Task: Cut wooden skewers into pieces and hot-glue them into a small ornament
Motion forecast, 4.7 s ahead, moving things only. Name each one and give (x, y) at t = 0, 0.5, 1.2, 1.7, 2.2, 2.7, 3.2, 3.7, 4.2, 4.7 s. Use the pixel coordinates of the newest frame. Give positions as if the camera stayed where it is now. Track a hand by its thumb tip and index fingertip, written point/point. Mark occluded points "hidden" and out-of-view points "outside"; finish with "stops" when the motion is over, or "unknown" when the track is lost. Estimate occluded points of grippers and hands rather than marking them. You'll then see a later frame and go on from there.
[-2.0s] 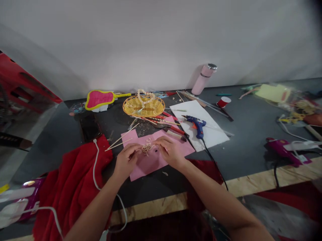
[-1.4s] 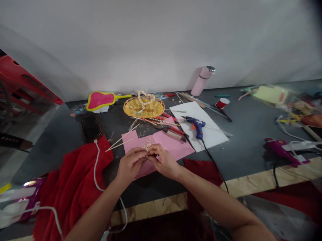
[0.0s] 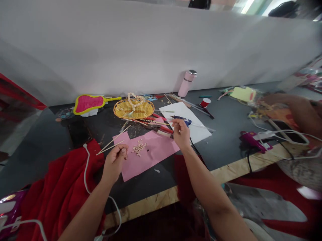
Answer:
blue hot glue gun: (184, 121) (184, 121) (184, 121) (184, 121) (184, 121) (184, 121) (184, 121) (185, 122) (202, 114) (164, 131)
short cut wooden skewer piece: (126, 148) (123, 147) (129, 150) (133, 151) (131, 152) (125, 149) (130, 150) (128, 150) (130, 150) (132, 150)
left hand: (126, 149)/(128, 148) (123, 148)/(126, 145) (131, 151)/(131, 150) (133, 152)/(137, 152) (132, 153)/(130, 150) (127, 149)/(126, 148) (131, 151)/(130, 148) (129, 151)/(129, 147) (132, 151)/(131, 149) (132, 151)/(133, 149)
right hand: (176, 123)/(172, 122) (163, 132)/(160, 130) (150, 142)/(146, 142) (147, 145)/(142, 145) (147, 145)/(142, 145) (158, 135)/(154, 134) (162, 131)/(158, 128) (184, 128)/(188, 128) (194, 118)/(194, 120) (165, 138)/(159, 138)

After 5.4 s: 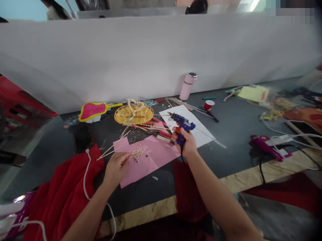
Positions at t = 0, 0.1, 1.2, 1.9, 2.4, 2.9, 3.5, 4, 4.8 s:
blue hot glue gun: (183, 124) (186, 124) (199, 124) (189, 125) (160, 137) (160, 137) (150, 147) (156, 140) (157, 140)
left hand: (129, 159)/(132, 156) (130, 157)/(134, 153) (161, 100)/(161, 101) (133, 146)/(137, 142) (130, 159)/(132, 157) (135, 158)/(138, 158) (127, 152)/(127, 152) (132, 158)/(136, 156) (135, 157)/(140, 153)
right hand: (182, 129)/(180, 127) (183, 128)/(181, 127) (191, 125)/(188, 126) (184, 125)/(180, 128) (159, 140)/(156, 142) (159, 140)/(157, 143) (152, 154)/(149, 159) (157, 144)/(154, 150) (157, 144)/(155, 148)

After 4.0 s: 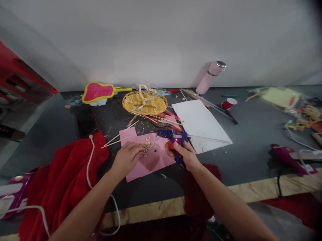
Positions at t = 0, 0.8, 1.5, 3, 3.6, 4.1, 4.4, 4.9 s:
blue hot glue gun: (175, 137) (176, 137) (176, 137) (166, 145) (166, 145) (166, 146) (168, 143) (201, 124)
left hand: (141, 152)/(145, 150) (144, 151)/(150, 147) (144, 148)/(145, 146) (141, 147)/(139, 144) (141, 147)/(139, 144) (141, 147)/(139, 145) (141, 147)/(139, 145) (138, 146)/(137, 143)
right hand: (175, 143)/(169, 148) (175, 142)/(171, 146) (176, 142)/(170, 147) (169, 152)/(166, 161) (168, 153)/(166, 161) (168, 153)/(165, 160) (172, 148)/(168, 155) (204, 122)/(199, 127)

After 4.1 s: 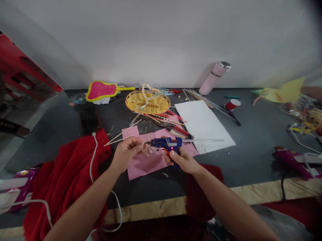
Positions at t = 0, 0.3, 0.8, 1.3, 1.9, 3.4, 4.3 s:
blue hot glue gun: (170, 145) (171, 142) (204, 124) (205, 128) stops
small wooden skewer-piece ornament: (143, 144) (143, 143) (140, 142) (139, 143) (140, 143) (148, 149) (149, 150)
left hand: (143, 146)/(142, 144) (144, 146)/(142, 143) (141, 144)/(139, 142) (140, 145)/(139, 143) (141, 144)/(140, 143) (148, 152)/(148, 148) (148, 153)/(150, 150)
right hand: (171, 152)/(168, 159) (175, 147)/(170, 154) (208, 122)/(202, 127) (208, 131)/(210, 130) (153, 151)/(145, 148) (153, 149)/(152, 148) (152, 151)/(154, 149)

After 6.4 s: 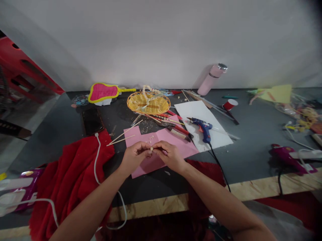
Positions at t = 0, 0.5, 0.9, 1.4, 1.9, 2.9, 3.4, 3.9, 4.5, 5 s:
small wooden skewer-piece ornament: (151, 149) (151, 149) (146, 143) (146, 142) (149, 146) (153, 150) (153, 150) (153, 151) stops
left hand: (151, 152)/(151, 149) (151, 152)/(151, 150) (146, 146)/(145, 144) (145, 145)/(145, 143) (148, 149)/(149, 146) (148, 154)/(153, 150) (150, 153)/(153, 150) (150, 153)/(153, 150) (151, 151)/(153, 152) (150, 152)/(152, 153)
right hand: (155, 150)/(151, 148) (154, 150)/(151, 149) (163, 142)/(159, 140) (157, 149)/(155, 148) (160, 145)/(156, 145) (158, 150)/(154, 149) (157, 149)/(154, 150) (154, 152)/(152, 150) (155, 154)/(151, 153) (153, 154)/(150, 154)

